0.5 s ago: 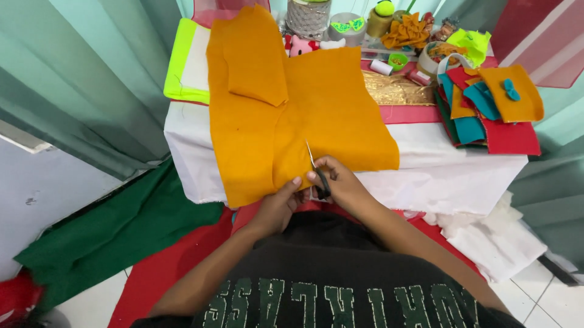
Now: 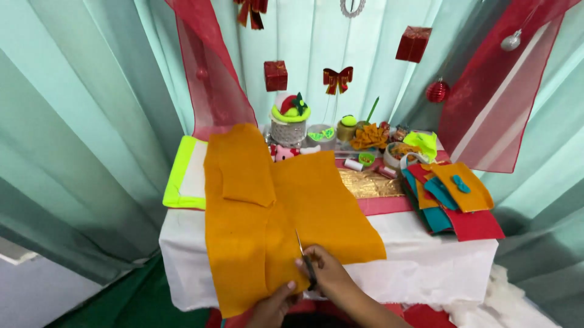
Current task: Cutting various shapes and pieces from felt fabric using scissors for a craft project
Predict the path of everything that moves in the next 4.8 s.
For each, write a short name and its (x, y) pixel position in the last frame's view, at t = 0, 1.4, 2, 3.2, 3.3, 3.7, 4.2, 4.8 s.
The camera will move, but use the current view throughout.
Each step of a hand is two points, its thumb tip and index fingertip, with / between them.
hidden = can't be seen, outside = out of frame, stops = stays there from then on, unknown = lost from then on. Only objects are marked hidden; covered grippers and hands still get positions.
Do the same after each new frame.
black-handled scissors: (306, 261) (299, 272) (298, 275) (301, 270) (300, 268) (300, 267) (303, 269) (310, 256)
large orange felt sheet: (285, 223) (282, 214) (284, 218) (288, 218) (287, 216) (283, 213) (286, 215) (285, 210)
left hand: (293, 283)/(289, 268) (291, 274)/(296, 270) (291, 273)/(297, 267) (296, 271)/(297, 263) (295, 269)/(295, 259) (291, 273)/(289, 281) (294, 277)/(301, 272) (303, 276)/(294, 280)
right hand: (297, 260)/(305, 262) (290, 277)/(292, 260) (288, 280)/(293, 262) (290, 280)/(295, 265) (289, 278)/(298, 266) (288, 278)/(296, 260) (292, 282)/(303, 252) (303, 260)/(306, 245)

